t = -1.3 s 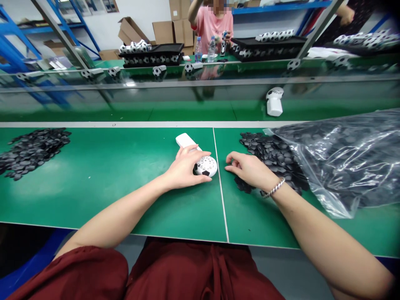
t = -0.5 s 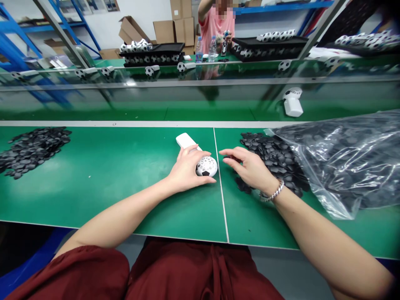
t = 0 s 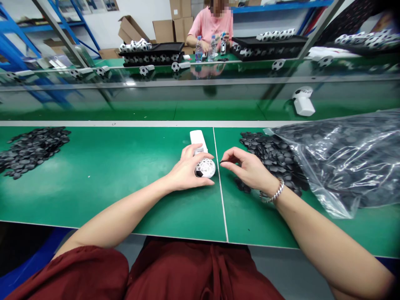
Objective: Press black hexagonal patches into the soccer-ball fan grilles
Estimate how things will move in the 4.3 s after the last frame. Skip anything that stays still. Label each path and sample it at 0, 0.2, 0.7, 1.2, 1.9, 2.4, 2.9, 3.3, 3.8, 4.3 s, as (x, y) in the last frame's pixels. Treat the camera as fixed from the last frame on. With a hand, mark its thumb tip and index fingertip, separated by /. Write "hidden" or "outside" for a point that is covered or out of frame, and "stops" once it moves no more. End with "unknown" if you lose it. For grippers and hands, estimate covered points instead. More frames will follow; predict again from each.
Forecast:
white soccer-ball handheld fan: (202, 157) (203, 157) (205, 156) (204, 156) (205, 155) (208, 156) (208, 156) (208, 157) (207, 156) (212, 157)
small black patch: (223, 162) (219, 162) (217, 166) (211, 174) (210, 173) (212, 175) (212, 175) (212, 175) (211, 174) hidden
small black patch: hidden hidden hidden hidden hidden hidden (234, 155) (234, 154) (236, 153) (214, 169)
left hand: (211, 184)/(213, 159) (206, 181)/(214, 160) (204, 180)/(215, 161) (211, 180)/(215, 161) (207, 177)/(213, 161) (214, 183)/(217, 162) (213, 182)/(217, 163) (213, 182)/(217, 163) (217, 183)/(214, 160) (208, 178)/(214, 160)
right hand: (222, 164)/(221, 160) (222, 163)/(217, 162) (220, 166)/(218, 166) (213, 174)/(214, 175) (209, 173)/(215, 172) (242, 156)/(248, 152) (234, 157)/(234, 155) (238, 156)/(233, 155) (236, 155)/(232, 156) (216, 168)/(215, 166)

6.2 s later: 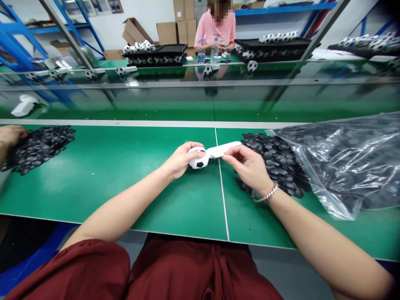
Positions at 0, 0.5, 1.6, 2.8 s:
white soccer-ball handheld fan: (212, 154) (205, 144) (203, 151) (204, 152)
left hand: (205, 153)/(203, 148) (186, 136)/(195, 139) (179, 135)/(189, 139) (204, 154)/(207, 148)
right hand: (221, 156)/(224, 158) (223, 159)/(224, 158) (218, 167)/(221, 144) (221, 170)/(217, 153)

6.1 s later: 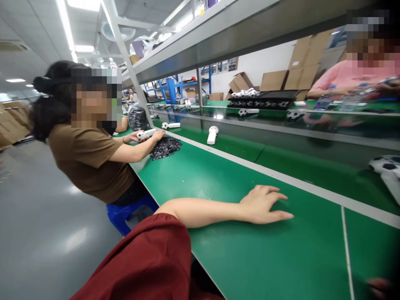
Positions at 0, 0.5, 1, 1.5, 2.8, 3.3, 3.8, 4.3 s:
white soccer-ball handheld fan: (212, 135) (222, 134) (240, 137) (331, 253) (363, 268) (393, 284) (364, 257) (359, 255)
small black patch: hidden hidden hidden (374, 285) (348, 275) (345, 278) hidden hidden
left hand: (296, 218)/(289, 199) (232, 145)/(222, 136) (236, 147)/(230, 139) (271, 249)/(280, 220) (353, 289)/(346, 240) (346, 283)/(348, 244) (299, 232)/(356, 255) (298, 233)/(355, 255)

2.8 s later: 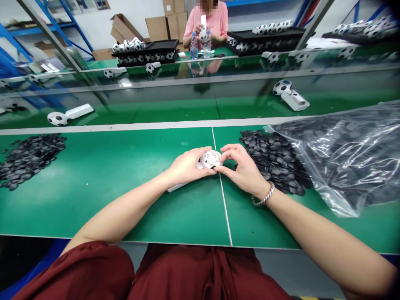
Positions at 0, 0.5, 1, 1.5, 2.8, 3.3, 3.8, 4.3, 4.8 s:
white soccer-ball handheld fan: (200, 166) (212, 164) (202, 157) (201, 158) (197, 158) (197, 158) (195, 158) (189, 160) (199, 158)
small black patch: hidden hidden (244, 151) (244, 154) (214, 169) (212, 170) (213, 169) hidden hidden
left hand: (216, 172)/(212, 148) (214, 172)/(213, 150) (193, 161)/(216, 154) (193, 161)/(216, 154) (220, 177)/(215, 153) (218, 176)/(217, 156) (217, 174)/(215, 155) (216, 183)/(217, 157) (206, 181)/(219, 160)
right hand: (216, 167)/(221, 162) (223, 156)/(221, 152) (243, 153)/(242, 152) (244, 155)/(243, 154) (216, 170)/(218, 171) (215, 169)/(212, 156) (213, 168)/(211, 156) (237, 159)/(237, 161) (227, 164)/(224, 161)

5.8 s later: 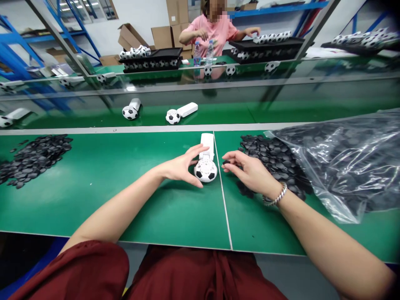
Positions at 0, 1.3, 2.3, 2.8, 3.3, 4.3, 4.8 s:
white soccer-ball handheld fan: (206, 158) (215, 162) (216, 162) (215, 164) (217, 157) (213, 150) (196, 140)
small black patch: (225, 164) (217, 171) (210, 173) hidden hidden hidden hidden
left hand: (203, 187)/(211, 147) (200, 180)/(210, 162) (209, 177)/(212, 163) (210, 183)/(210, 149) (206, 171)/(199, 137) (198, 158)/(190, 132) (202, 133)/(202, 137)
right hand: (226, 165)/(223, 162) (218, 172)/(217, 172) (211, 173)/(215, 173) (216, 175)/(221, 159) (229, 161)/(231, 154) (228, 164)/(232, 149) (214, 180)/(217, 153)

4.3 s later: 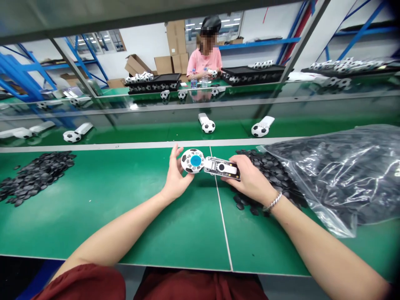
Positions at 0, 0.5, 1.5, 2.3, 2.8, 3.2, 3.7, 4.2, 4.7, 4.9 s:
white soccer-ball handheld fan: (209, 165) (193, 155) (187, 125) (204, 124) stops
left hand: (195, 173)/(187, 149) (199, 149)/(199, 153) (187, 125)/(184, 122) (232, 199)/(230, 183) (229, 199)/(229, 183) (229, 197)/(231, 183) (224, 192)/(226, 179) stops
right hand: (224, 178)/(227, 164) (210, 195)/(212, 168) unknown

